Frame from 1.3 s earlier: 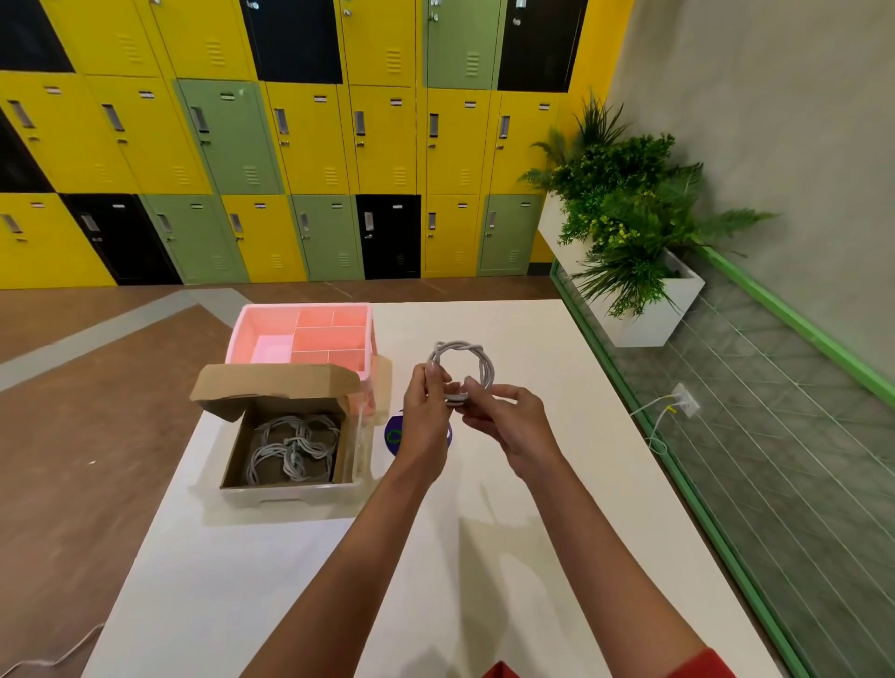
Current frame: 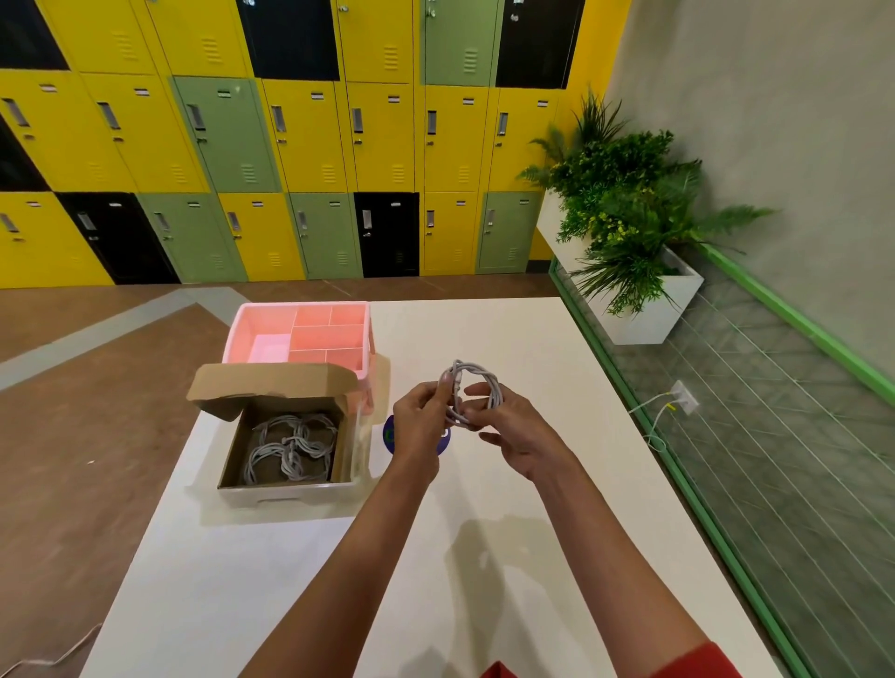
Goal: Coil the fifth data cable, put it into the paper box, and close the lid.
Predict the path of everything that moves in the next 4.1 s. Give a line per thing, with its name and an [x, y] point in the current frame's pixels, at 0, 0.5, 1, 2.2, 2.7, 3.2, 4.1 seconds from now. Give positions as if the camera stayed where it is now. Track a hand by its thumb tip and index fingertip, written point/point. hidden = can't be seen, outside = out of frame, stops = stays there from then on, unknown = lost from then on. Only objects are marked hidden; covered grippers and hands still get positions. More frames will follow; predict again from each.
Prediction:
coiled grey data cable: [474, 396] [484, 415] [488, 410] [482, 424] [485, 444] [489, 451] [458, 461]
left hand: [449, 377]/[459, 390] [472, 384]/[469, 403] [478, 378]/[477, 395] [465, 379]/[479, 393] [475, 415]/[488, 410] [453, 428]/[475, 439] [437, 450]/[423, 444]
right hand: [462, 416]/[463, 395] [480, 392]/[485, 380] [490, 388]/[506, 374] [497, 392]/[500, 391] [503, 419]/[505, 417] [509, 432]/[513, 429] [476, 453]/[484, 449]

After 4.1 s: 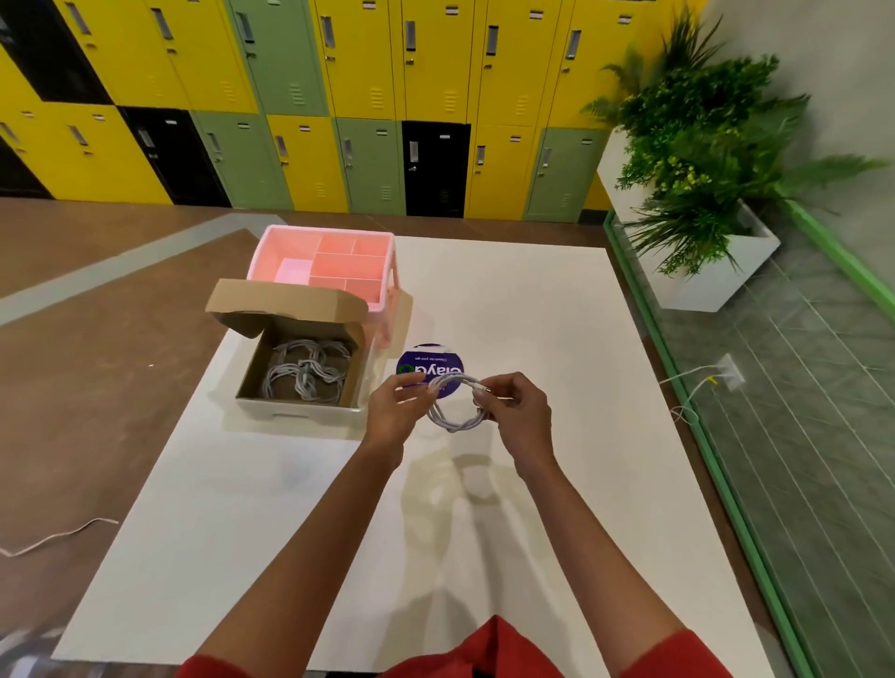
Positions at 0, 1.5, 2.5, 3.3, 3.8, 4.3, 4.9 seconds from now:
coiled grey data cable: [457, 401] [301, 361] hidden hidden hidden hidden hidden
left hand: [437, 388]/[425, 380] [238, 336]/[215, 332] [245, 416]/[241, 366] [246, 389]/[244, 366] [241, 391]/[242, 355] [254, 373]/[258, 389] [262, 398]/[246, 402]
right hand: [476, 395]/[484, 392] [349, 345]/[383, 330] [319, 419]/[328, 350] [321, 394]/[345, 354] [325, 395]/[335, 356] [316, 380]/[329, 360] [350, 394]/[332, 362]

